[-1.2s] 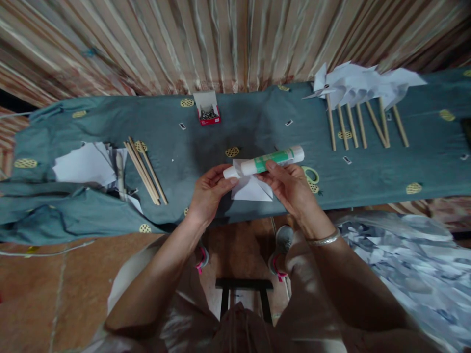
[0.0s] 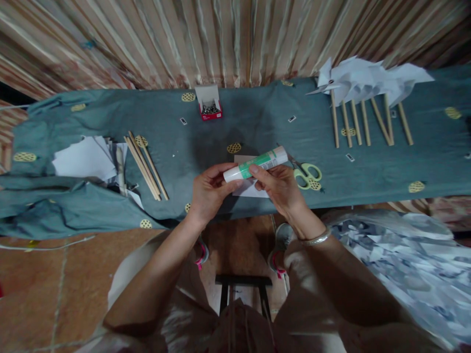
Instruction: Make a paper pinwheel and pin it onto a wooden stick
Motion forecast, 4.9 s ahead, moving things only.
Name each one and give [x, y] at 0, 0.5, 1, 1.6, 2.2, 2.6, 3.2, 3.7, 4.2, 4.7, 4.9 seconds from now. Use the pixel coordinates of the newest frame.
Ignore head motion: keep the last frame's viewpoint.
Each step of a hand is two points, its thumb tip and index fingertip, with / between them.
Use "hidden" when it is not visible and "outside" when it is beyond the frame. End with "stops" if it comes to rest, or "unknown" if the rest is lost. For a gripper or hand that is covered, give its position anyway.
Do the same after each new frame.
green and white glue stick: [258, 164] [211, 158] [202, 158] stops
white glue stick cap: [230, 175] [192, 169] [184, 169] stops
left hand: [247, 182]/[236, 168] [208, 170]/[201, 161] [250, 198]/[253, 188] [251, 201]/[253, 198] [247, 201]/[250, 198] [250, 202]/[254, 198] [243, 194]/[247, 191] [246, 201]/[251, 197] stops
right hand: [245, 168]/[251, 178] [272, 171]/[267, 167] [279, 184]/[262, 177] [275, 199]/[264, 187] [276, 192]/[270, 188] [267, 195]/[260, 197] [288, 180]/[278, 160] [264, 199]/[260, 199] [260, 191]/[260, 197] [263, 190]/[260, 194] [259, 195]/[255, 193]

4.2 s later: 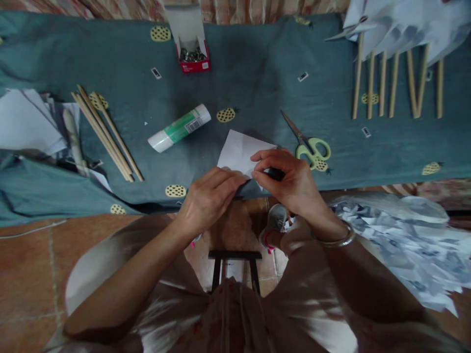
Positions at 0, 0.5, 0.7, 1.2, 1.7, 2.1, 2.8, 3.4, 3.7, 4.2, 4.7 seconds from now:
left hand: [238, 186]/[247, 181] [239, 185]/[247, 180] [238, 184]/[246, 179] [237, 184]/[245, 178] [236, 183]/[244, 178] [235, 184]/[244, 178] [235, 183]/[243, 177] [241, 185]/[243, 179] [242, 186]/[243, 183] [238, 191]/[241, 189] [241, 194]/[251, 186]
right hand: [255, 172]/[255, 179] [259, 170]/[255, 175] [254, 177]/[249, 174] [254, 176]/[247, 174] [254, 177]/[240, 172] [253, 178]/[236, 170] [276, 160]/[261, 139] [271, 170]/[253, 163] [273, 172]/[253, 164] [261, 182]/[254, 177] [251, 175]/[248, 179]

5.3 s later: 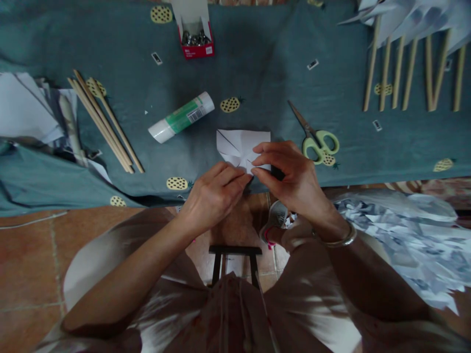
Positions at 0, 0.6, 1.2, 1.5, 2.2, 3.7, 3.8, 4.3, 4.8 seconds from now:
left hand: [245, 185]/[252, 179] [246, 185]/[252, 179] [245, 185]/[252, 177] [245, 185]/[252, 178] [245, 184]/[250, 177] [247, 175]/[247, 171] [247, 175]/[246, 173] [240, 178]/[239, 178] [237, 182]/[238, 180]
right hand: [256, 168]/[253, 170] [256, 168]/[249, 170] [256, 167]/[243, 169] [256, 168]/[241, 167] [255, 172]/[237, 166] [278, 164]/[258, 159] [279, 164]/[260, 158] [279, 169]/[260, 163] [263, 174]/[256, 176]

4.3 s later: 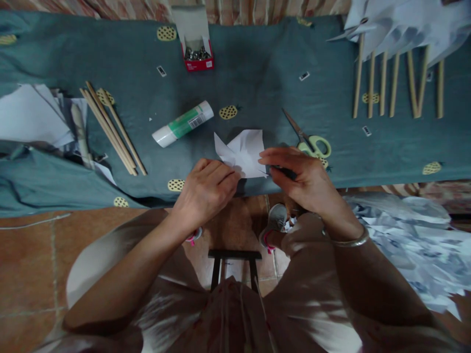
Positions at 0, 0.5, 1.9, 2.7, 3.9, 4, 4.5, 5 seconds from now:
left hand: [238, 179]/[237, 180] [235, 184]/[236, 182] [239, 185]/[246, 179] stops
right hand: [274, 171]/[256, 166] [259, 176]/[252, 178] [249, 166]/[244, 167] [252, 169]/[245, 172] [253, 172]/[241, 168] [253, 172]/[241, 170] [253, 173]/[243, 171] [253, 173]/[232, 165]

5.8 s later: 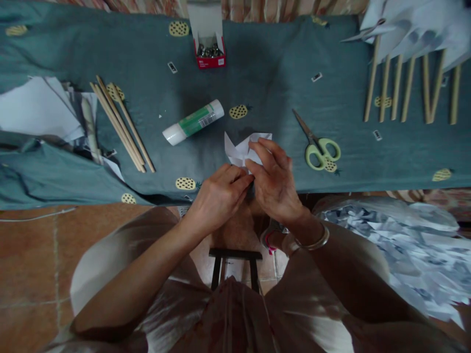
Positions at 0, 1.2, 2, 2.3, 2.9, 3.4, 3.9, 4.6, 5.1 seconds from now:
white paper square with diagonal cuts: [246, 156] [250, 157] [251, 160] [254, 162] stops
left hand: [248, 185]/[253, 180] [239, 171]/[244, 167] [252, 183]/[250, 183] [253, 186]/[250, 187] [253, 191]/[255, 186] [256, 193]/[263, 187] [255, 193]/[264, 185] [256, 189]/[262, 185] [256, 188]/[264, 185]
right hand: [251, 171]/[236, 164] [278, 154]/[276, 140] [288, 176]/[277, 168] [281, 187]/[272, 178] [270, 179]/[266, 181] [268, 174]/[262, 177] [269, 176]/[266, 182] [265, 176]/[256, 169] [271, 178]/[259, 174]

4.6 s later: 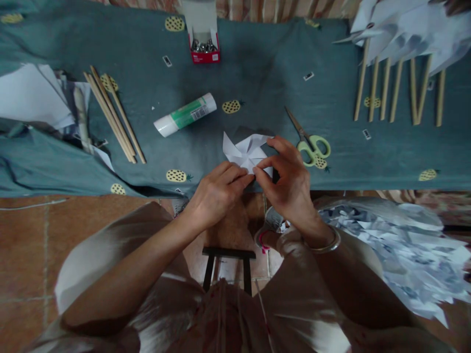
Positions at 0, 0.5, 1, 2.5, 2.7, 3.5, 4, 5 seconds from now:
right hand: [256, 170]/[247, 163] [261, 172]/[249, 168] [262, 171]/[249, 166] [259, 173]/[240, 155] [256, 173]/[239, 154] [265, 169]/[250, 149] [256, 171]/[248, 164] [256, 174]/[249, 164]

